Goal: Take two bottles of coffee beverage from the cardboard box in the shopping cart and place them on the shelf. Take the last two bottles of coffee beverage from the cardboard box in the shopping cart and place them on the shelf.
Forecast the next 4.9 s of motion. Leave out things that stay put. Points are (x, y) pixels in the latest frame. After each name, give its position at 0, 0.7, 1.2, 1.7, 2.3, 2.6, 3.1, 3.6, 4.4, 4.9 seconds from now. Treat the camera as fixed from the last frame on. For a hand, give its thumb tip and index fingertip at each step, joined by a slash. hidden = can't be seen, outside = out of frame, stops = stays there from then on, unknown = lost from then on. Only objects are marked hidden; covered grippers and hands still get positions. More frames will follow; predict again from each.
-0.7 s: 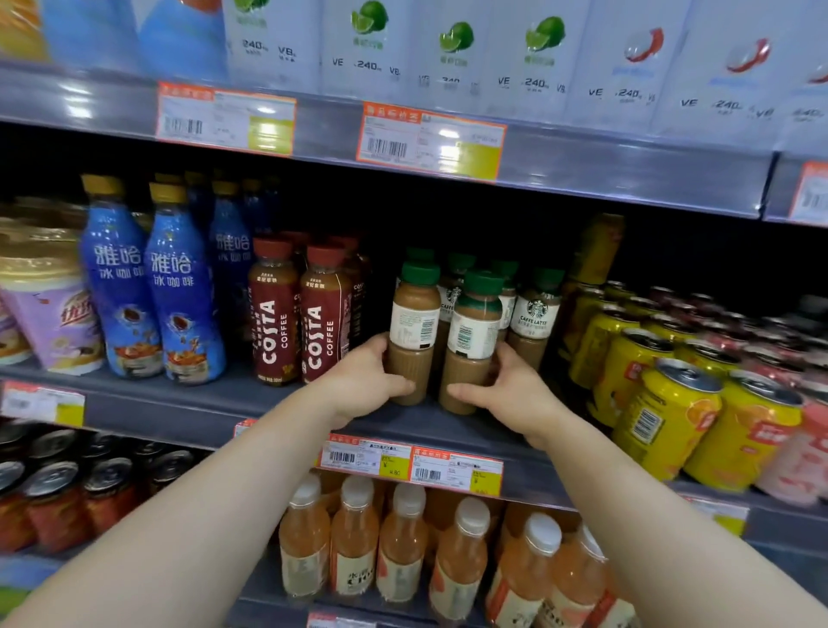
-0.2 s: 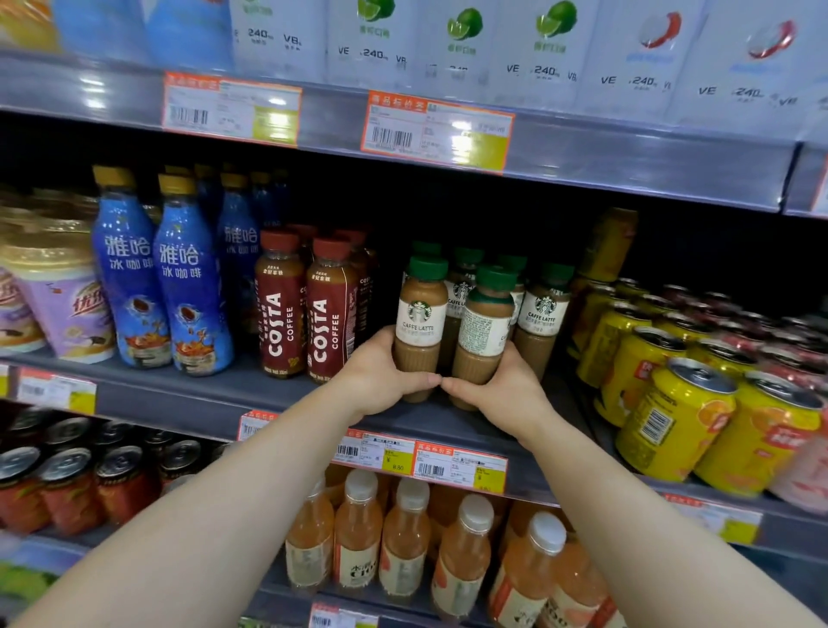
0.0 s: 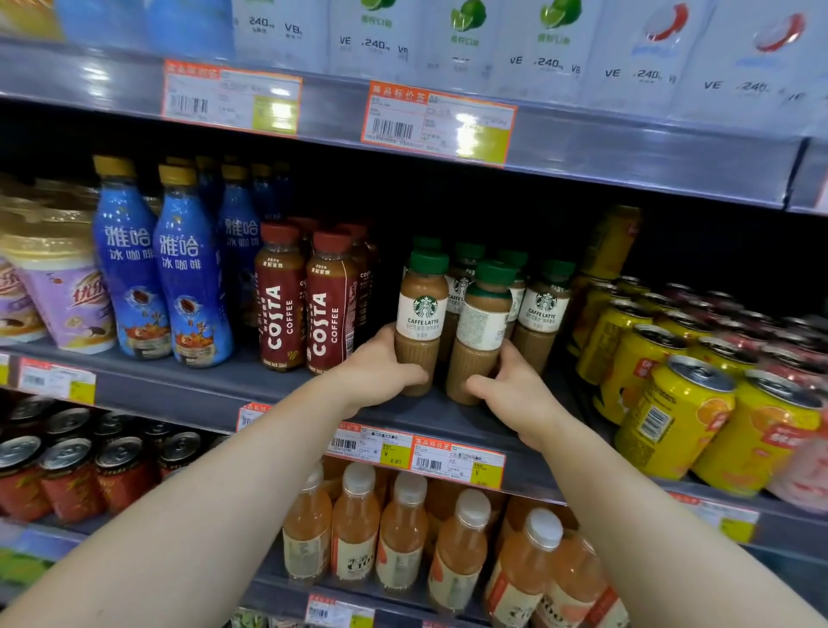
Starbucks latte bottle with green cap: (420, 322) (407, 314) (414, 310) stops
Starbucks latte bottle with green cap: (480, 333) (452, 322) (458, 320) stops
left hand: (432, 373)/(410, 331) (415, 358)/(389, 330) (420, 355)/(397, 327) (448, 379)/(412, 332) outside unknown
right hand: (458, 379)/(472, 335) (429, 361)/(462, 329) (435, 361)/(461, 333) (479, 375)/(511, 346) outside unknown

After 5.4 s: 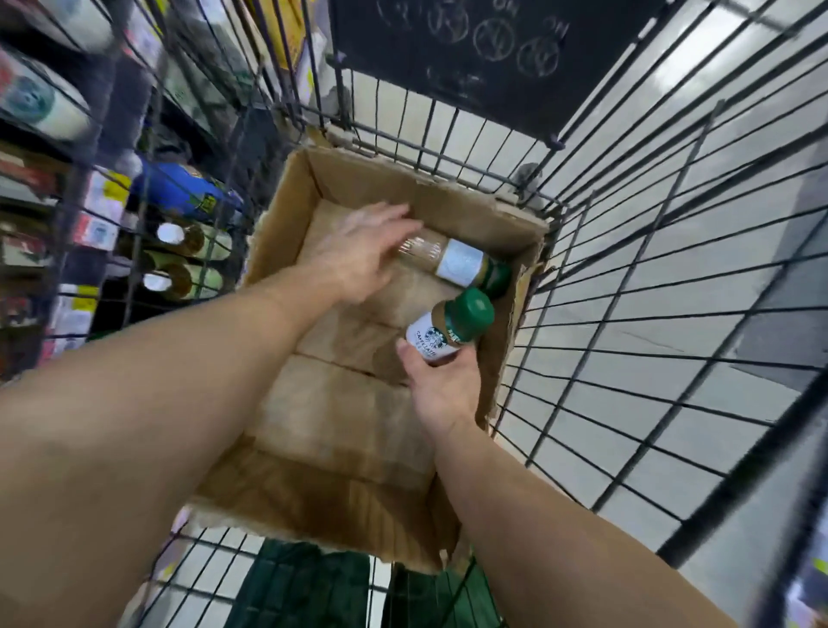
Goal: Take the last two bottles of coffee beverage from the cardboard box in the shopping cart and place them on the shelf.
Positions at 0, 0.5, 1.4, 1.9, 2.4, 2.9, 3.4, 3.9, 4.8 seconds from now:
Starbucks latte bottle with green cap: (450, 260) (422, 279) hidden hidden hidden hidden hidden hidden hidden
left hand: (390, 271)/(416, 216) (402, 317)/(388, 280) unknown

